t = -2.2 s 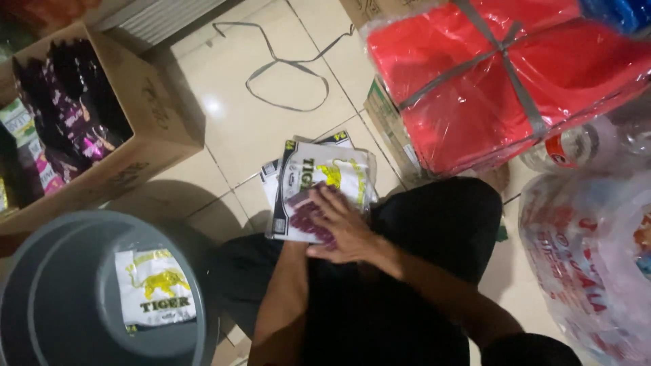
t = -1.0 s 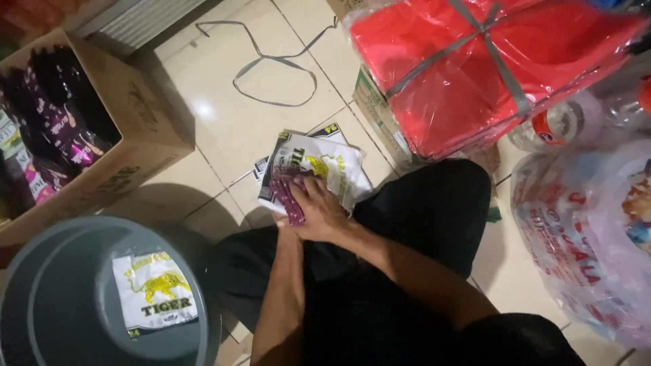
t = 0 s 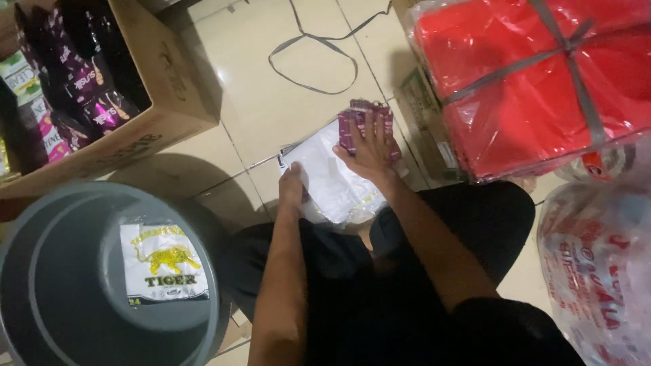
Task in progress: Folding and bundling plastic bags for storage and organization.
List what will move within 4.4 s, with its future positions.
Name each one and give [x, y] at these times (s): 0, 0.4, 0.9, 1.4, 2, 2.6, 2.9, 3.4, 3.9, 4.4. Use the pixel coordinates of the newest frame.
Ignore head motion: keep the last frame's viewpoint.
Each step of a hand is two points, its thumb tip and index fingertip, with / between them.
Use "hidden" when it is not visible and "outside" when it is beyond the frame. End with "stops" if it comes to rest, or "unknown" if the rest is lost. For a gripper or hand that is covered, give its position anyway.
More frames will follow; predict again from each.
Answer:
purple checked cloth: [366, 127] [307, 149] [371, 136] [327, 195] [361, 193] [397, 190] [394, 186] [391, 188] [396, 211] [221, 280]
white Tiger plastic bag pack: [328, 173] [348, 165] [331, 167] [337, 162] [364, 184] [343, 187] [340, 186] [336, 182] [340, 177] [136, 251]
left hand: [294, 163]/[297, 170] [265, 156]/[295, 156] [308, 174]/[303, 173] [299, 174]/[292, 175] [332, 233]/[343, 230] [314, 209]/[291, 200] [313, 206]/[300, 203] [293, 204]/[291, 189] [283, 212]/[277, 199] [48, 324]/[38, 306]
right hand: [335, 148]/[350, 124] [294, 172]/[287, 156] [344, 154]/[360, 129] [319, 222]/[326, 186] [417, 160]/[394, 160] [372, 199]/[374, 161] [368, 202]/[378, 185] [363, 186]/[380, 174] [370, 193]/[379, 178] [187, 288]/[177, 253]

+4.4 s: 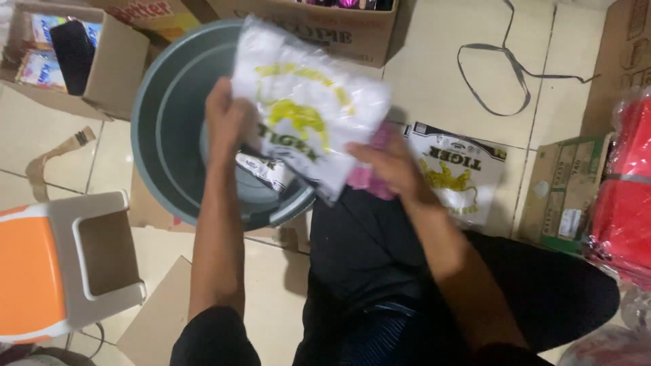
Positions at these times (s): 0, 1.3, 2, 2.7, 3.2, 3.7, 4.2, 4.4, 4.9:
purple checked cloth: [372, 168] [495, 174] [473, 163] [452, 133] [520, 143] [453, 138] [484, 187] [492, 180] [554, 193]
white Tiger plastic bag pack: [303, 110] [274, 138] stops
white Tiger plastic bag pack: [456, 175] [455, 171] [465, 167] [497, 159] [468, 163] [492, 165] [469, 167] [482, 165] [496, 166]
left hand: [246, 106]/[249, 90] [429, 149]/[413, 142] [441, 143]/[432, 141] [443, 108]/[457, 123] [433, 138]/[426, 140] [430, 120]/[450, 135] [427, 142]/[424, 148] [439, 137]/[435, 141] [458, 154]/[445, 156]
right hand: [353, 152]/[355, 126] [473, 193]/[484, 176] [458, 172]/[473, 156] [444, 135]/[450, 117] [508, 137]/[534, 131] [442, 142]/[450, 128] [457, 203]/[483, 174] [478, 189]/[487, 168] [542, 159]/[563, 158]

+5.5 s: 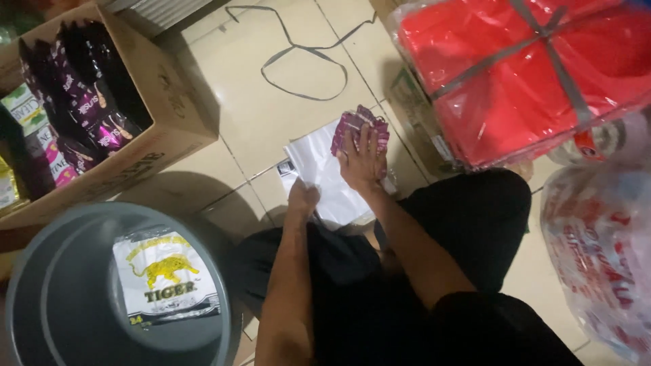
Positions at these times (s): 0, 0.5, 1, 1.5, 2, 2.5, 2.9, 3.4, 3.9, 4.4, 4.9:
purple checked cloth: [360, 134] [292, 152] [347, 199] [372, 130] [398, 151] [433, 181] [423, 230] [428, 231] [376, 245] [190, 281] [178, 280]
white Tiger plastic bag pack: [334, 175] [344, 169] [336, 167] [347, 177] [382, 180] [384, 198] [376, 187] [354, 187] [272, 218] [137, 295] [140, 286]
left hand: [320, 187]/[309, 176] [311, 176]/[310, 166] [316, 183]/[304, 179] [326, 182]/[320, 168] [380, 230]/[382, 225] [379, 234]/[371, 218] [330, 190]/[324, 199] [307, 202]/[292, 194] [245, 288]/[228, 283] [110, 335]/[96, 345] [143, 309]/[131, 313]
right hand: [339, 151]/[346, 131] [293, 172]/[283, 163] [346, 220]/[346, 193] [357, 151]/[349, 129] [410, 157]/[407, 142] [400, 199]/[410, 171] [409, 177]/[405, 176] [399, 200]/[405, 179] [323, 207]/[348, 169] [144, 288]/[126, 267] [151, 279]/[133, 265]

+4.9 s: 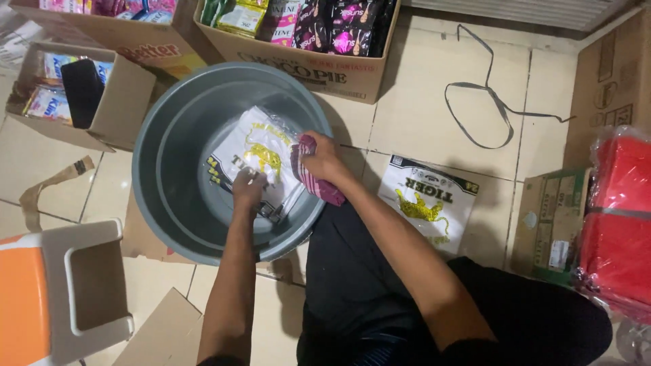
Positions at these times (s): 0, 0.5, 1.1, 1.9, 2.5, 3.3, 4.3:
purple checked cloth: [313, 173] [366, 193] [492, 202] [483, 183] [449, 164] [475, 217] [490, 160]
white Tiger plastic bag pack: [260, 158] [258, 171] stops
white Tiger plastic bag pack: [427, 203] [427, 203] [438, 211] [438, 196] [470, 206] [490, 223] [463, 198]
left hand: [264, 173]/[249, 169] [322, 164]/[316, 153] [423, 207]/[414, 184] [419, 179]/[408, 169] [416, 158]/[426, 161] [456, 191]/[442, 189] [420, 182]/[417, 180]
right hand: [302, 157]/[298, 139] [357, 178]/[363, 149] [464, 210]/[490, 184] [448, 188]/[461, 175] [421, 176]/[426, 159] [441, 216]/[457, 201] [458, 166]/[470, 150]

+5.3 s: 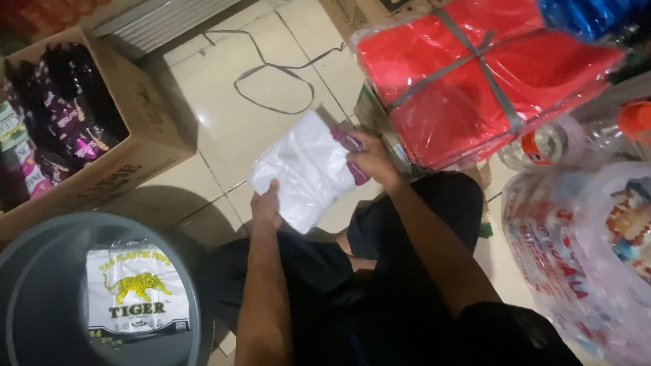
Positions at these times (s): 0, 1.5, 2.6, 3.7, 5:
purple checked cloth: [352, 155] [335, 218] stops
white Tiger plastic bag pack: [303, 171] [299, 208] [84, 346] [72, 335] [256, 231]
left hand: [275, 176]/[264, 182] [295, 209]/[283, 191] outside [49, 349]/[77, 356] [231, 254]/[211, 238]
right hand: [344, 154]/[340, 132] [336, 147]/[338, 156] [122, 363]/[96, 353] [82, 328]/[102, 276] [268, 229]/[273, 207]

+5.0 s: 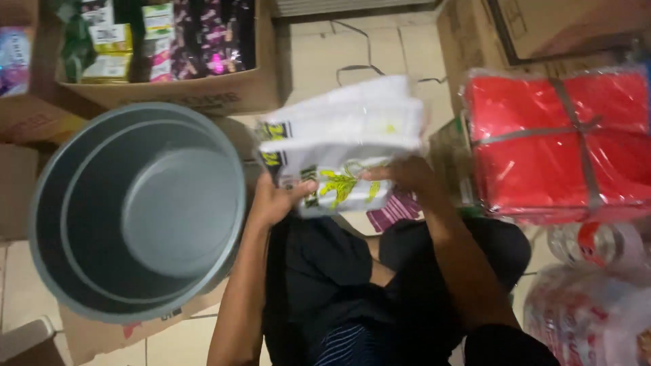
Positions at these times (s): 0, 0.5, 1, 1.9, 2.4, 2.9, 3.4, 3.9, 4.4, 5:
grey tying strap: [366, 65] [366, 65] [366, 65] [366, 65] [366, 65] [366, 65] [383, 78] [383, 175] [405, 195] [403, 201]
white Tiger plastic bag pack: [341, 178] [359, 197] [352, 170] [352, 169] [347, 166] [353, 173] [364, 177] [371, 176] stops
left hand: [311, 189]/[297, 171] [330, 190]/[330, 178] [340, 163]/[321, 167] [341, 188]/[319, 185] [340, 171]/[322, 170] [334, 154]/[316, 150] [342, 158]/[328, 147] [359, 169]/[361, 162] [323, 143]/[321, 141] [386, 213]/[410, 179]
right hand: [356, 178]/[363, 163] [393, 191]/[396, 175] [378, 158]/[389, 148] [396, 197]/[402, 174] [369, 179]/[392, 158] [375, 173]/[392, 158] [387, 125]/[387, 123] [424, 175]/[420, 171] [536, 242]/[536, 232] [443, 210]/[458, 186]

